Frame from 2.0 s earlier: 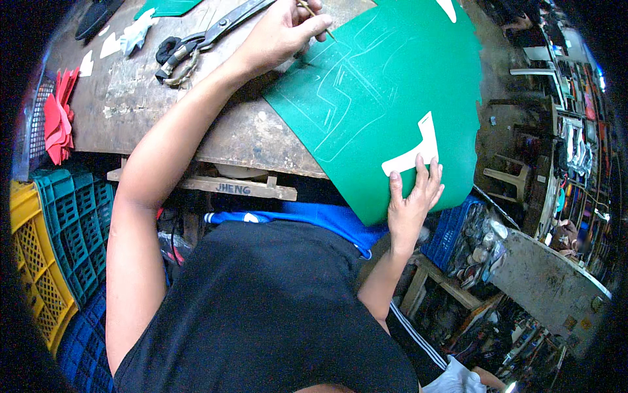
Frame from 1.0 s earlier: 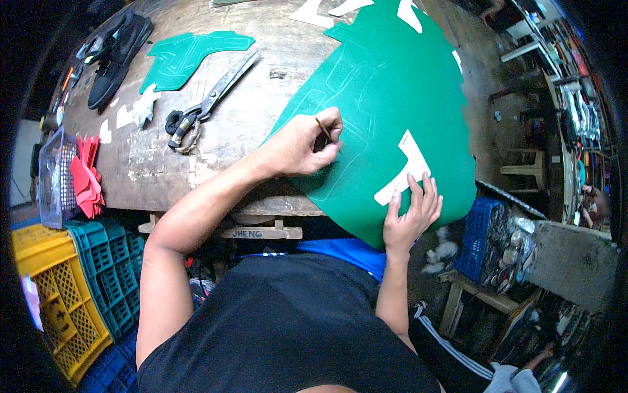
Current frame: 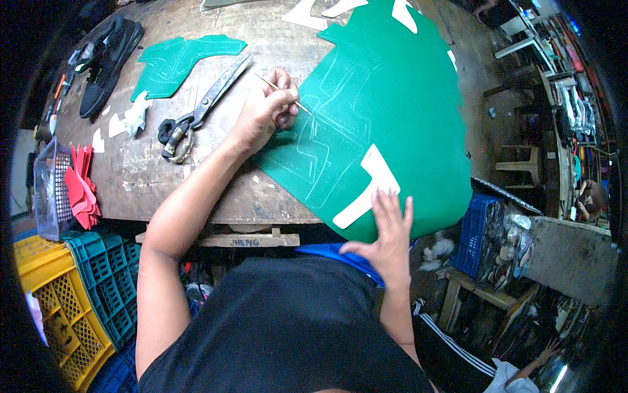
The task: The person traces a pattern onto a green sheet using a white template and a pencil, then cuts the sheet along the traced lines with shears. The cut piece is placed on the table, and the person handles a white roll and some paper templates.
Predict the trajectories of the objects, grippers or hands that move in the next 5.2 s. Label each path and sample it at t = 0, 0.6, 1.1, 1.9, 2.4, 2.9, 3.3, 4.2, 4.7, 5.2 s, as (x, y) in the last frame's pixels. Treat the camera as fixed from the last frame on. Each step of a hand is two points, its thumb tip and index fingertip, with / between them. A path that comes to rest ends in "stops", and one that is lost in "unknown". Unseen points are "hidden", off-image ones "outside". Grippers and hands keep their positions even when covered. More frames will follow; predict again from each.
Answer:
white L-shaped perforated template: (375, 187) (323, 170) (330, 104) (295, 141) (363, 164) (343, 153) (320, 174) (358, 94) (356, 146) (343, 208)
thin marking pencil: (283, 93) (263, 72) (279, 73) (273, 68) (272, 69) (274, 70) (276, 73) (275, 70) (272, 72) hidden
left hand: (296, 91)/(283, 88) (279, 68)/(269, 68) (293, 68)/(304, 66) (287, 63)/(296, 64) (288, 64)/(297, 68) (287, 66)/(296, 70) (293, 69)/(301, 73) (292, 68)/(301, 72) (290, 72)/(296, 69) (261, 104)/(260, 79)
right hand: (346, 239)/(370, 199) (329, 156)/(339, 130) (349, 63)/(302, 59) (291, 128)/(310, 123) (389, 171)/(396, 164) (340, 174)/(340, 169) (299, 247)/(306, 191) (409, 87)/(421, 73) (360, 180)/(363, 156) (341, 238)/(344, 212)

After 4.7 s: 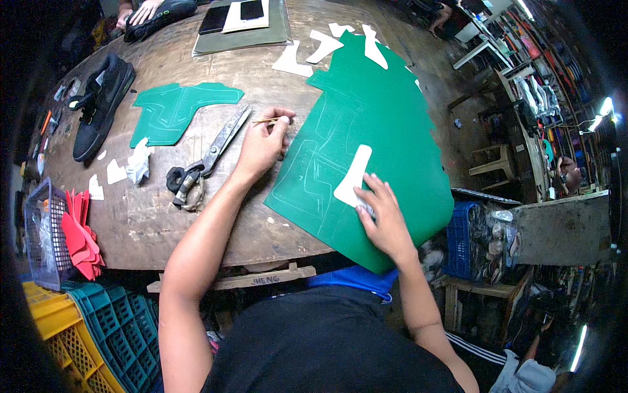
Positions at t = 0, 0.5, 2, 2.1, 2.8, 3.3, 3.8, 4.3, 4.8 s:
large green sheet: (363, 152) (363, 152) (365, 164) (366, 163) (358, 210) (353, 216) (375, 213) (375, 213) (363, 229)
white L-shaped perforated template: (353, 181) (351, 236) (216, 161) stops
thin marking pencil: (272, 120) hidden (231, 139) stops
large metal shears: (206, 164) (206, 164) (216, 309) (235, 299) (301, 279) (300, 276) (306, 274) (308, 289) (318, 294)
left hand: (286, 119)/(290, 115) (263, 150)/(259, 127) (243, 329)/(211, 287) (273, 330)/(241, 297) (288, 315)/(295, 270) (287, 312)/(295, 265) (289, 306)/(301, 261) (296, 320)/(302, 278) (305, 319)/(313, 277)
right hand: (358, 210)/(357, 188) (348, 264)/(349, 240) (273, 182)/(269, 160) (280, 181)/(275, 163) (299, 164)/(291, 156) (293, 167)/(285, 159) (377, 295)/(348, 280) (353, 267)/(343, 269) (348, 284)/(343, 290)

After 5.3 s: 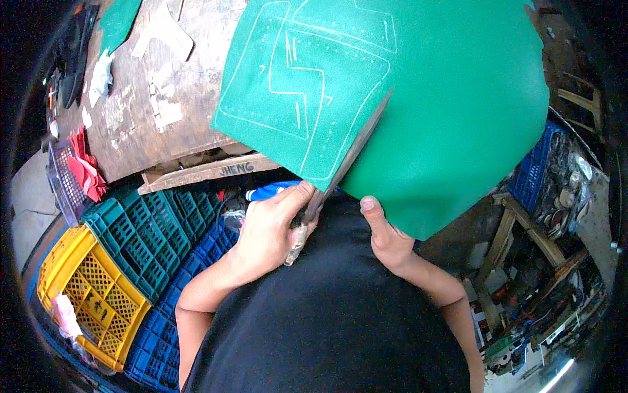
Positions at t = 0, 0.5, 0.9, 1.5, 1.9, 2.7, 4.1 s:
large green sheet: (392, 103) (393, 115) (386, 121) (385, 118) (385, 118) (366, 86) (359, 85)
large metal shears: (332, 185) (341, 176) (337, 172) (328, 165) (291, 151) (296, 160) (295, 178)
left hand: (308, 211)/(318, 184) (315, 207)/(319, 193) (315, 204)/(316, 189) (303, 199)/(300, 178) (274, 186)/(264, 161) (286, 198)/(284, 143) (288, 219)/(276, 161)
right hand: (362, 199)/(363, 184) (354, 213)/(357, 197) (344, 221)/(351, 208) (325, 290)/(314, 239) (493, 148)/(521, 134) (487, 179)/(495, 151) (511, 158)/(516, 125)

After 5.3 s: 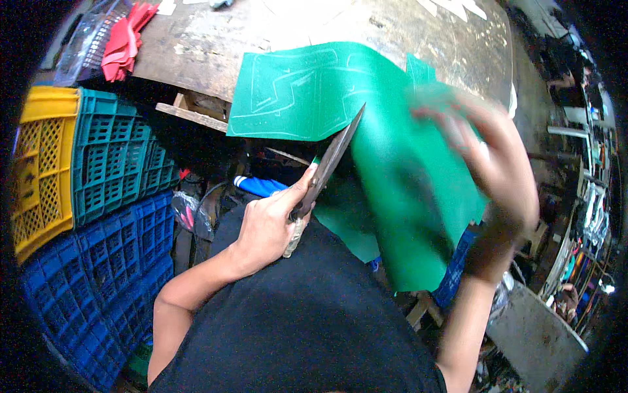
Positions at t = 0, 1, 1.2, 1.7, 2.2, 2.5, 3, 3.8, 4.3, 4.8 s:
large green sheet: (378, 147) (356, 123) (355, 119) (352, 122) (347, 113) (353, 110) (368, 114) (361, 120) (355, 111) (357, 109)
large metal shears: (321, 179) (322, 166) (324, 168) (315, 170) (298, 140) (284, 135) (262, 109) (305, 117) (299, 128) (285, 136)
left hand: (306, 206)/(315, 164) (319, 197)/(316, 153) (323, 198)/(316, 152) (311, 199)/(308, 153) (282, 177)/(287, 136) (253, 161)/(267, 124) (209, 110)/(248, 91) (202, 110)/(205, 97) (133, 93)/(140, 84) (106, 99)/(115, 91)
right hand: (434, 145)/(415, 115) (296, 20)/(297, 7) (301, 18)/(300, 11) (307, 13)/(305, 10) (324, 5)/(319, 3) (346, 1)/outside (397, 5)/(390, 1) outside outside outside

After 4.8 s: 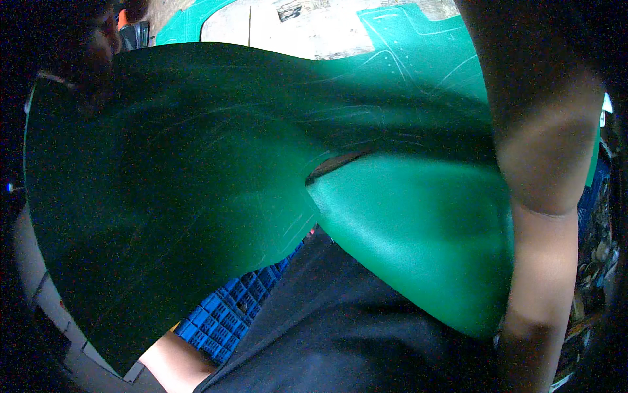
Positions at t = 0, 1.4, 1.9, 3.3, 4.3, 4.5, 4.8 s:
large green sheet: (339, 157) (390, 164) (404, 153) (412, 162) (409, 123) (408, 144) (421, 147)
large metal shears: (324, 170) (338, 151) (364, 151) (353, 161) (222, 178) (190, 183) (183, 228)
left hand: (173, 257)/(174, 244) (174, 212)/(179, 197) (175, 204)/(182, 188) (177, 212)/(182, 193) (196, 213)/(196, 192) (198, 215)/(184, 188) (207, 242)/(187, 218)
right hand: (142, 120)/(125, 110) outside (444, 220)/(471, 158) (515, 243)/(528, 217) (531, 218)/(528, 207) (498, 252)/(500, 257) (565, 138)/(591, 112)

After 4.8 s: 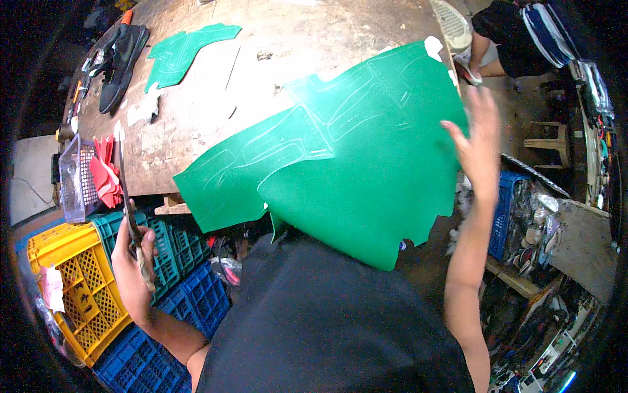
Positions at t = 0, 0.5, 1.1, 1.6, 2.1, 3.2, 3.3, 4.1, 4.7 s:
large green sheet: (339, 157) (358, 150) (353, 154) (339, 149) (331, 158) (364, 154) (365, 155) (384, 154) (390, 144)
large metal shears: (129, 214) (197, 173) (291, 155) (297, 151) (291, 149) (264, 209) (264, 206) (298, 176) (303, 192)
left hand: (150, 233)/(134, 206) (225, 197)/(208, 159) (308, 174)/(302, 149) (312, 167)/(313, 145) (304, 168)/(306, 146) (234, 239)/(249, 210) (236, 237)/(251, 207) (270, 196)/(284, 178) (280, 225)/(289, 204)
right hand: (444, 125)/(463, 103) (449, 110)/(465, 95) (466, 116)/(473, 107) (474, 119)/(469, 105) (524, 115)/(525, 114) (301, 75)/(297, 63) (302, 74)/(298, 62) (309, 60)/(307, 58) (311, 59)/(310, 58)

